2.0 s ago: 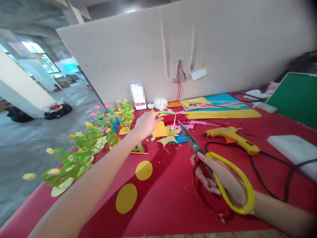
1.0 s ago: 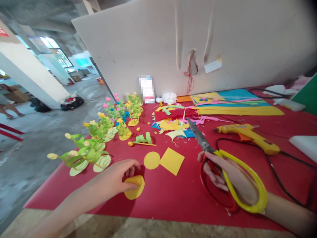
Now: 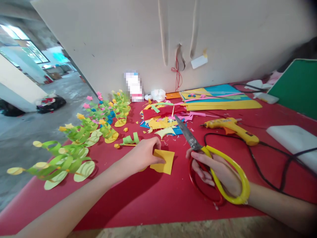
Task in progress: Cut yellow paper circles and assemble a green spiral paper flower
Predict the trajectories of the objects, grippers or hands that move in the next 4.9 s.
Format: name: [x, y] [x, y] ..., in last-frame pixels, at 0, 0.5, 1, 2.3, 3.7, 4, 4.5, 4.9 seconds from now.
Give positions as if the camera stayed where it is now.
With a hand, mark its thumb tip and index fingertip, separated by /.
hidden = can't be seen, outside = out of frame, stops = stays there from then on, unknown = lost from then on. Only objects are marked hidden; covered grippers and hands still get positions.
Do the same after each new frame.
scissors with yellow and red handles: [204, 156] [201, 147] [207, 146] [189, 153] [183, 153] [181, 150] [184, 151] [196, 113]
yellow paper square: [163, 161] [164, 157] [165, 157] [164, 162] [158, 160] [158, 159] [156, 158] [116, 69]
yellow paper circle: [157, 163] [163, 157] [165, 157] [163, 162] [159, 162] [159, 161] [156, 160] [122, 81]
left hand: [165, 161]/[159, 151] [173, 153]/[164, 141] [174, 154]/[178, 157] [166, 161]/[162, 182] [164, 162]/[163, 176] [164, 162]/[168, 174] [161, 158]/[163, 171] [139, 95]/[145, 114]
right hand: [191, 151]/[194, 166] [176, 150]/[197, 173] [181, 149]/[202, 179] [173, 154]/[189, 174] [169, 153]/[178, 167] [169, 152]/[178, 165] [171, 149]/[170, 158] [181, 116]/[177, 121]

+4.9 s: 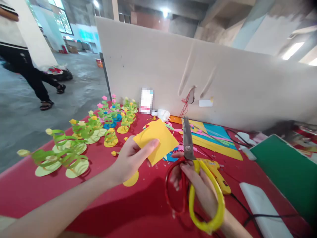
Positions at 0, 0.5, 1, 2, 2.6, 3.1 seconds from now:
scissors with yellow and red handles: [191, 165] [188, 174] [186, 173] [210, 159] [212, 160] [213, 150]
yellow paper square: [156, 141] [164, 132] [166, 138] [178, 157] [179, 159] [184, 164]
yellow paper circle: [154, 141] [162, 131] [164, 139] [176, 157] [177, 159] [182, 164]
left hand: [157, 142]/[156, 154] [164, 135]/[161, 148] [168, 141]/[166, 155] [178, 160]/[176, 171] [177, 163]/[178, 173] [184, 162]/[184, 175]
right hand: [179, 164]/[175, 163] [176, 171]/[167, 174] [175, 174]/[164, 173] [183, 164]/[195, 181] [184, 165]/[200, 184] [194, 163]/[196, 164]

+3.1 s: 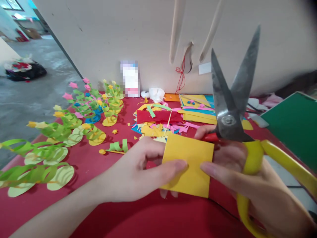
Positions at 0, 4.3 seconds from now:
scissors with yellow and red handles: [238, 136] [206, 171]
yellow paper square: [187, 165] [150, 136]
yellow paper circle: [183, 165] [145, 137]
left hand: [186, 163]/[188, 183] [149, 140]/[146, 166]
right hand: [204, 161]/[208, 163] [205, 183]/[179, 178]

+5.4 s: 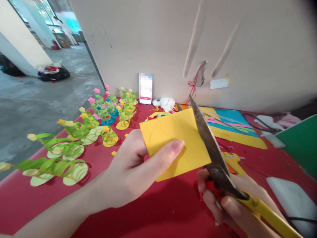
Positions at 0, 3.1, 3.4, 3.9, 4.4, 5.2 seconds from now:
scissors with yellow and red handles: [227, 185] hidden [216, 180] [238, 166] [266, 146] [263, 155]
yellow paper square: [175, 144] [172, 149] [168, 148] [163, 148] [175, 161] [202, 169]
yellow paper circle: [170, 145] [167, 148] [164, 147] [159, 147] [172, 159] [201, 169]
left hand: [179, 146]/[177, 171] [178, 150]/[157, 170] [174, 150]/[159, 169] [171, 151]/[158, 170] [176, 160]/[166, 169] [206, 177]/[189, 189]

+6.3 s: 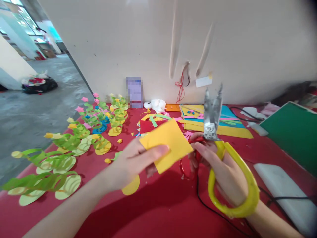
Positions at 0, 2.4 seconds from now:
scissors with yellow and red handles: [214, 145] [148, 182]
yellow paper square: [166, 145] [154, 140]
yellow paper circle: [163, 145] [149, 140]
left hand: [168, 150]/[166, 163] [149, 145]/[143, 166]
right hand: [192, 145]/[190, 145] [189, 204]/[177, 181]

